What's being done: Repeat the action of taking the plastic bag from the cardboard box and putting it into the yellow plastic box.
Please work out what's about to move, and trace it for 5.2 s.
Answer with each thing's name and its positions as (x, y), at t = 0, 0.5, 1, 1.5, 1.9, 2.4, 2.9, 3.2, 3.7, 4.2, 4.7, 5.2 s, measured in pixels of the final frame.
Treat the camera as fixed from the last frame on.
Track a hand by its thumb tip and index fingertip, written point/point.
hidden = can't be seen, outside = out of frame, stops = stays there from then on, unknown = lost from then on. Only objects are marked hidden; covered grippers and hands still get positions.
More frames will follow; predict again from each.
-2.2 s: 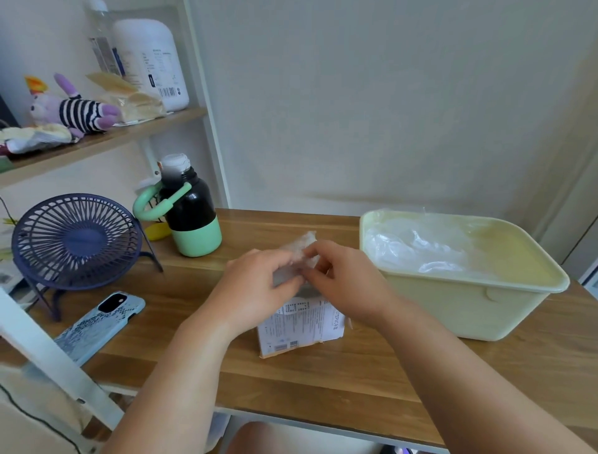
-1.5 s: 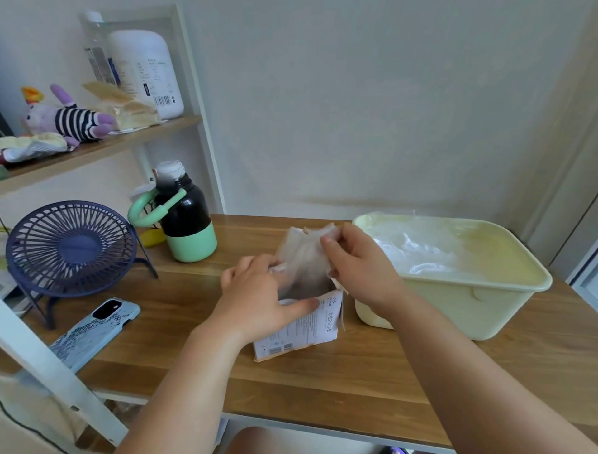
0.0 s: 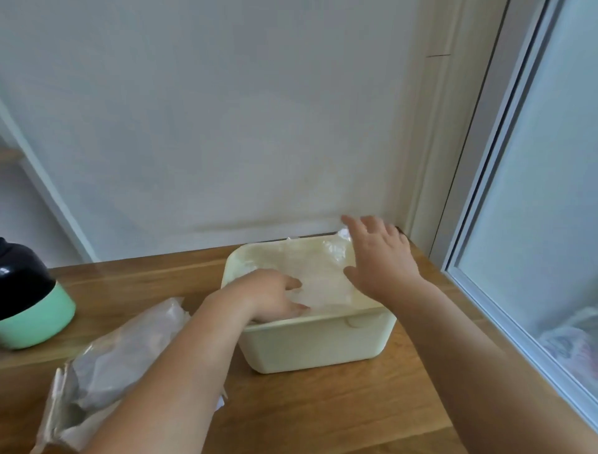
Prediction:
clear plastic bag: (318, 276) (307, 279) (181, 376) (181, 376) (181, 376) (181, 376) (181, 376) (181, 376) (181, 376) hidden hidden hidden
clear plastic bag: hidden hidden hidden (157, 345) (156, 327) (167, 340) (167, 323) (205, 282) (281, 224) (323, 268) (307, 273) (309, 282)
left hand: (310, 307)/(302, 279) (308, 300)/(302, 279) (197, 272)/(211, 264) (130, 342)/(129, 348) (142, 352)/(118, 297) (131, 363)/(131, 376) (161, 371)/(146, 385) (167, 326)/(172, 316) (212, 199)/(184, 174) (312, 275)/(311, 269) (302, 303)/(299, 261) (302, 291)/(290, 266)
right hand: (350, 259)/(343, 213) (325, 294)/(323, 256) (239, 266)/(234, 255) (150, 328)/(163, 337) (171, 316)/(170, 326) (154, 366)/(141, 303) (144, 294)/(155, 307) (238, 237)/(239, 257) (342, 212)/(345, 234) (361, 245)/(378, 261) (318, 297)/(316, 251) (318, 272)/(324, 244)

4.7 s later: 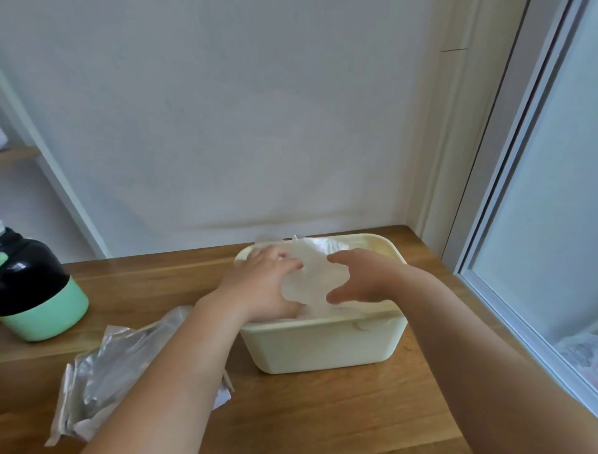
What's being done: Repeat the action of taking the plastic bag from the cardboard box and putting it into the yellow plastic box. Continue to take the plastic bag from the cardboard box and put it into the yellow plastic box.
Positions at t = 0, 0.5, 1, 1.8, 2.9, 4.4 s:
clear plastic bag: (314, 273) (316, 282) (330, 268) (330, 268) (330, 268) hidden
clear plastic bag: hidden hidden hidden (164, 343) (203, 261) (323, 270)
left hand: (309, 304)/(306, 262) (309, 292)/(297, 266) (175, 302)/(182, 283) (152, 341)/(157, 334) (182, 354)/(170, 339) (293, 275)/(301, 238)
right hand: (325, 298)/(323, 252) (325, 273)/(332, 244) (219, 284)/(218, 268) (187, 325)/(174, 318) (254, 213)/(258, 232) (371, 267)/(372, 269)

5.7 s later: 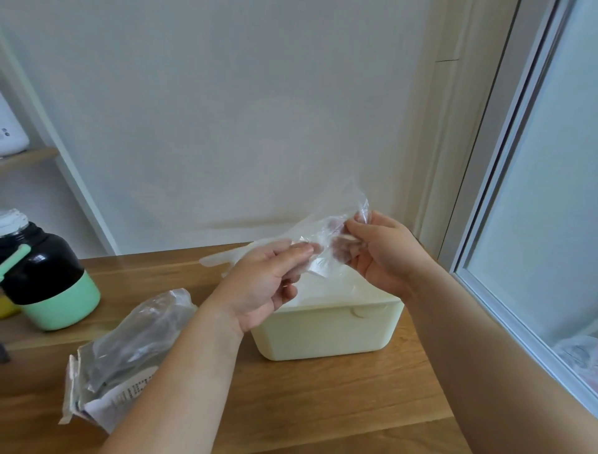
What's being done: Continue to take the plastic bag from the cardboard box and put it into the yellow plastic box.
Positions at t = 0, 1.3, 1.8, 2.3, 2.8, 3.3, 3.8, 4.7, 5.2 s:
clear plastic bag: (318, 239) (325, 264) (319, 267) (206, 326) stops
clear plastic bag: hidden hidden hidden hidden (123, 331) (134, 306) (155, 307) (147, 255) (257, 214)
clear plastic bag: hidden hidden hidden hidden hidden hidden hidden (176, 312) (204, 293)
left hand: (314, 250)/(323, 248) (334, 297)/(322, 271) (321, 282)/(313, 263) (218, 261)/(225, 253) (122, 298)/(137, 298) (126, 291)/(141, 291) (133, 319)/(143, 325) (73, 245)/(109, 247) (187, 202)/(194, 211)
right hand: (337, 221)/(335, 212) (337, 272)/(325, 237) (331, 278)/(339, 262) (266, 246)/(261, 239) (140, 315)/(154, 291) (160, 266)/(185, 277) (165, 274)/(195, 223) (229, 207)/(242, 232) (326, 195)/(333, 209)

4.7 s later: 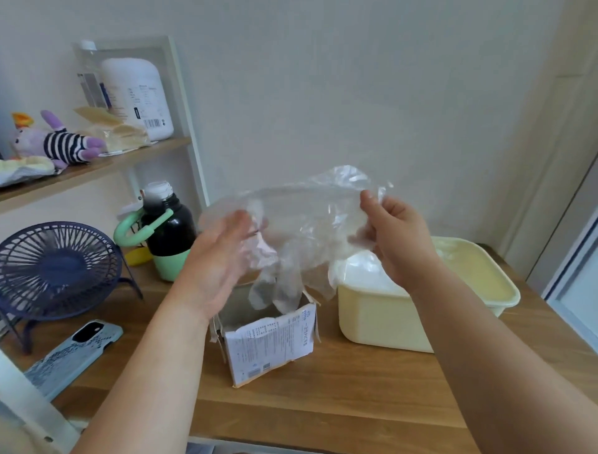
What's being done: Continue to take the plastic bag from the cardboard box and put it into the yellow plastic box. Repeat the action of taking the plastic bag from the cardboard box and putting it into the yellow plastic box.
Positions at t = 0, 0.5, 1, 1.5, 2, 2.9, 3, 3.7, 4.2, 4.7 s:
clear plastic bag: (304, 220) (385, 201) (425, 260) (409, 267) (407, 273) (393, 274) (393, 274) hidden hidden hidden
clear plastic bag: (285, 279) (309, 268) (300, 263) (300, 263) (300, 263) (312, 233) (319, 240) (362, 256) (365, 257) (408, 267)
left hand: (254, 204)/(260, 213) (331, 184)/(320, 195) (421, 245)/(421, 240) (406, 298)/(399, 276) (408, 293)/(396, 271) (307, 200)/(309, 205) (310, 210)/(315, 216) (315, 217)/(326, 227) (303, 188)/(295, 188) (416, 289)/(402, 258)
right hand: (357, 194)/(362, 217) (438, 195)/(449, 207) (449, 242)/(457, 256) (427, 256)/(425, 230) (424, 261)/(431, 235) (340, 214)/(375, 184) (344, 212)/(350, 201) (388, 235)/(406, 190) (420, 222)/(424, 236) (439, 248)/(458, 232)

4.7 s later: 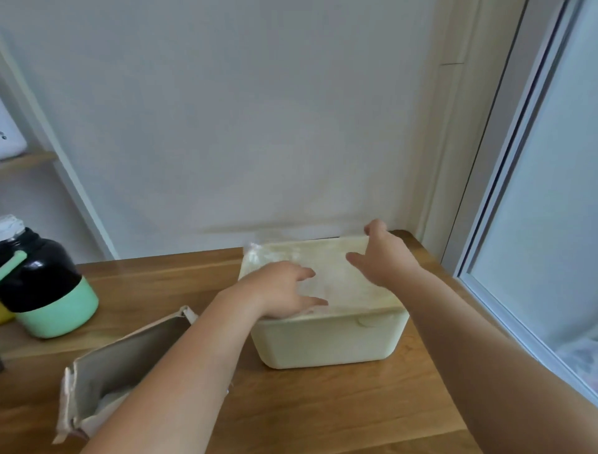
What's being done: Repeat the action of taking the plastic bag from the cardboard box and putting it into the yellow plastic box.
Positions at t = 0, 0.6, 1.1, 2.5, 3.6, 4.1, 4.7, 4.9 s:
clear plastic bag: (322, 276) (320, 283) (275, 303) stops
clear plastic bag: hidden hidden hidden (176, 390) (128, 353) (42, 343) (198, 257) (244, 248)
small white cardboard box: (121, 376) (121, 376) (121, 376) (129, 422) (138, 416) (129, 416) (94, 420) (94, 420)
left hand: (329, 301)/(317, 267) (315, 311)/(309, 296) (275, 255)/(284, 249) (136, 404)/(154, 420) (101, 339)/(113, 322) outside/(1, 283) (106, 229)/(161, 223) (239, 263)/(218, 247)
right hand: (349, 252)/(367, 231) (339, 311)/(338, 293) (321, 249)/(317, 227) (203, 351)/(197, 333) (109, 377)/(143, 327) (94, 377)/(130, 315) (242, 285)/(241, 241) (268, 281)/(273, 218)

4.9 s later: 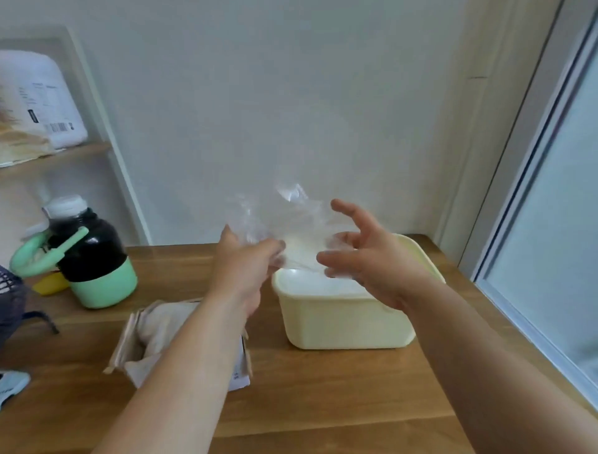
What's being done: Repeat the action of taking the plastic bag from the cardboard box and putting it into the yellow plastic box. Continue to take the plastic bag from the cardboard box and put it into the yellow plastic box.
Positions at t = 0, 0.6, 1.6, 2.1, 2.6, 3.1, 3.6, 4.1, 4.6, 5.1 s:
clear plastic bag: (292, 229) (342, 261) (345, 272) (341, 265) stops
clear plastic bag: (163, 328) (163, 328) (163, 328) (211, 320) (215, 317) (198, 298) (192, 295) (184, 300) (196, 297) (167, 288)
left hand: (283, 245)/(265, 229) (327, 226)/(327, 194) (324, 257)/(335, 252) (197, 311)/(201, 285) (196, 300)/(204, 299) (156, 273)/(164, 271) (154, 281)/(157, 276) (124, 280)/(137, 278) (153, 297)/(158, 296) (97, 284)/(111, 269)
right hand: (313, 259)/(321, 203) (378, 271)/(366, 231) (368, 253)/(358, 237) (235, 291)/(227, 284) (220, 318)/(212, 301) (187, 320)/(202, 289) (192, 311)/(191, 307) (184, 294)/(206, 314) (198, 290)/(203, 295) (222, 310)/(218, 324)

